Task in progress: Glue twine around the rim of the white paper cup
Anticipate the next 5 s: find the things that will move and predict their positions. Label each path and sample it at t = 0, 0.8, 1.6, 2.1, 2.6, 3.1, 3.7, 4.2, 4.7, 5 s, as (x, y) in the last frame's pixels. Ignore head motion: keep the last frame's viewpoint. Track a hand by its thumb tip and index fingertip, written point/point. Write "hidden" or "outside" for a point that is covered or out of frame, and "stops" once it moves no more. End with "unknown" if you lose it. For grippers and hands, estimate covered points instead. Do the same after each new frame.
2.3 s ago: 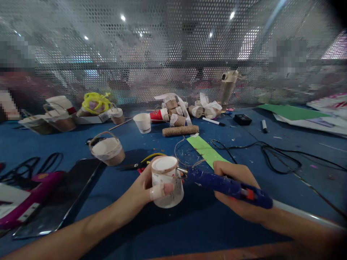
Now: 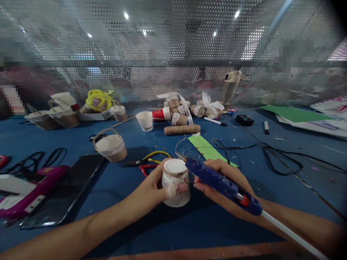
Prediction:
white printed paper cup: (176, 183) (176, 186) (176, 188) (177, 189) (177, 190) (178, 196) (178, 198) (180, 188) (175, 191) (166, 193)
blue hot glue gun: (221, 185) (226, 173) (231, 176) (228, 170) (222, 170) (222, 174) (219, 171) (220, 168) (219, 162) (223, 152)
left hand: (186, 187)/(183, 169) (186, 191)/(184, 173) (185, 192)/(186, 173) (186, 194)/(186, 176) (187, 197)/(187, 178) (184, 204)/(191, 182) (183, 206)/(189, 185) (185, 193)/(189, 171) (173, 199)/(187, 176) (156, 202)/(187, 183)
right hand: (201, 188)/(203, 182) (203, 181)/(208, 175) (205, 183)/(213, 177) (202, 180)/(208, 175) (200, 179)/(205, 173) (201, 183)/(206, 175) (201, 184)/(203, 177) (199, 178)/(203, 172) (204, 171)/(206, 166) (206, 158)/(212, 157)

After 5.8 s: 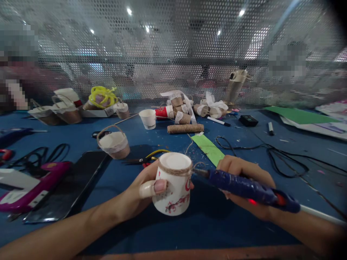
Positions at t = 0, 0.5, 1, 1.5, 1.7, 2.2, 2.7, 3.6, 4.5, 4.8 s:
white printed paper cup: (173, 183) (173, 176) (171, 172) (172, 172) (171, 172) (171, 174) (171, 175) (171, 176) (180, 180) (179, 179)
blue hot glue gun: (249, 190) (246, 188) (242, 190) (241, 194) (238, 187) (239, 188) (238, 187) (240, 186) (234, 175) (248, 180)
left hand: (166, 186)/(188, 169) (169, 180)/(175, 155) (174, 178)/(174, 154) (180, 178)/(178, 155) (174, 175)/(177, 158) (172, 174)/(180, 159) (174, 178)/(178, 161) (171, 177)/(183, 164) (183, 179)/(184, 163) (186, 178)/(182, 157)
right hand: (225, 194)/(236, 194) (223, 185)/(239, 188) (223, 185)/(241, 189) (225, 187)/(239, 188) (223, 184)/(240, 186) (222, 185)/(241, 187) (222, 184)/(241, 187) (224, 184)/(240, 187) (207, 185)/(210, 169) (214, 185)/(221, 175)

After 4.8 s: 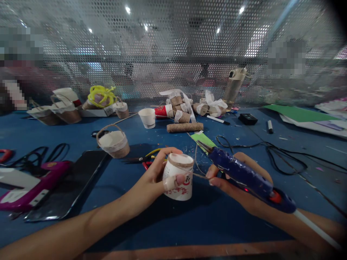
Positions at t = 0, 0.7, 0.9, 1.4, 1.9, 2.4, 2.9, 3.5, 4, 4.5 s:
white printed paper cup: (178, 177) (176, 181) (176, 181) (177, 185) (179, 189) (181, 191) (183, 193) (185, 192) (179, 183) (174, 175)
blue hot glue gun: (247, 177) (241, 163) (237, 160) (232, 160) (228, 161) (227, 162) (225, 163) (223, 162) (228, 162) (228, 160)
left hand: (185, 176)/(181, 155) (185, 179)/(175, 162) (184, 180)/(174, 163) (186, 184)/(176, 164) (185, 189)/(179, 167) (187, 191)/(183, 168) (188, 191)/(186, 169) (189, 185)/(192, 165) (186, 188)/(184, 162) (177, 171)/(184, 157)
right hand: (213, 183)/(219, 173) (211, 174)/(215, 174) (210, 172)/(214, 176) (207, 173)/(213, 176) (205, 174)/(209, 175) (204, 173)/(209, 176) (203, 175)/(209, 174) (202, 175)/(207, 172) (205, 174)/(208, 169) (206, 170)/(209, 166)

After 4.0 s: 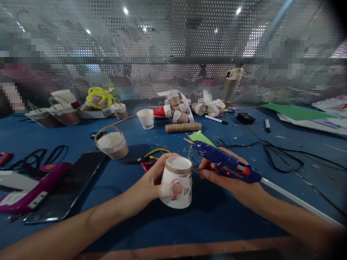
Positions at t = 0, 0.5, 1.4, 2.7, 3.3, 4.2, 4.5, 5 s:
white printed paper cup: (177, 183) (172, 175) (170, 172) (170, 171) (168, 172) (168, 175) (167, 178) (167, 178)
blue hot glue gun: (225, 161) (225, 160) (235, 178) (234, 185) (234, 179) (234, 179) (235, 177) (234, 175)
left hand: (183, 187)/(182, 162) (174, 171)/(181, 157) (169, 172)/(179, 157) (176, 174)/(179, 158) (174, 173)/(179, 160) (171, 176)/(182, 167) (168, 176)/(185, 169) (168, 177)/(184, 174)
right hand: (202, 174)/(206, 169) (203, 170)/(206, 166) (217, 178)/(232, 181) (216, 183)/(234, 185) (220, 180)/(234, 181) (220, 180)/(235, 183) (220, 180)/(233, 183) (218, 179)/(228, 183)

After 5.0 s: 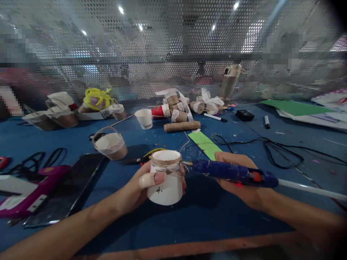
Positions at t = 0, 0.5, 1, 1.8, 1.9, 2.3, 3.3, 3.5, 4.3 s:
white printed paper cup: (165, 178) (174, 173) (178, 173) (180, 179) stops
blue hot glue gun: (234, 173) (228, 165) (224, 166) (224, 160) (223, 160) (223, 159) (221, 159) (221, 157) (218, 159)
left hand: (166, 177)/(183, 174) (179, 172)/(183, 159) (187, 176)/(185, 159) (190, 182)/(188, 169) (189, 187)/(188, 169) (184, 188)/(189, 171) (182, 182)/(190, 166) (180, 184)/(189, 168) (183, 180)/(186, 167)
right hand: (218, 177)/(227, 181) (200, 183)/(203, 164) (200, 175)/(204, 168) (201, 170)/(204, 167) (201, 173)/(205, 168) (202, 170)/(204, 165) (200, 171)/(204, 165) (200, 170)/(205, 164) (201, 171)/(205, 168)

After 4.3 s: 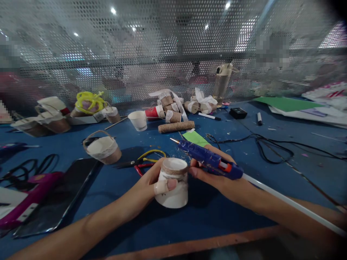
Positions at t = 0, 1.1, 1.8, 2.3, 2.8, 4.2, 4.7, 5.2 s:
white printed paper cup: (173, 183) (165, 189) (160, 174) (162, 173) (160, 170) (162, 175) (162, 175) (171, 173)
blue hot glue gun: (210, 159) (218, 147) (230, 174) (225, 179) (221, 179) (225, 186) (228, 170) (217, 172)
left hand: (175, 181)/(179, 168) (166, 199)/(177, 172) (156, 174)/(171, 158) (160, 174)/(167, 155) (163, 171)/(165, 153) (167, 178)/(169, 161) (165, 181)/(172, 162) (179, 179)/(177, 161)
right hand: (193, 171)/(197, 168) (197, 157)/(201, 153) (207, 176)/(218, 178) (209, 179)/(223, 179) (213, 177)/(224, 176) (214, 185)/(227, 182) (212, 174)/(223, 176) (195, 184)/(196, 171)

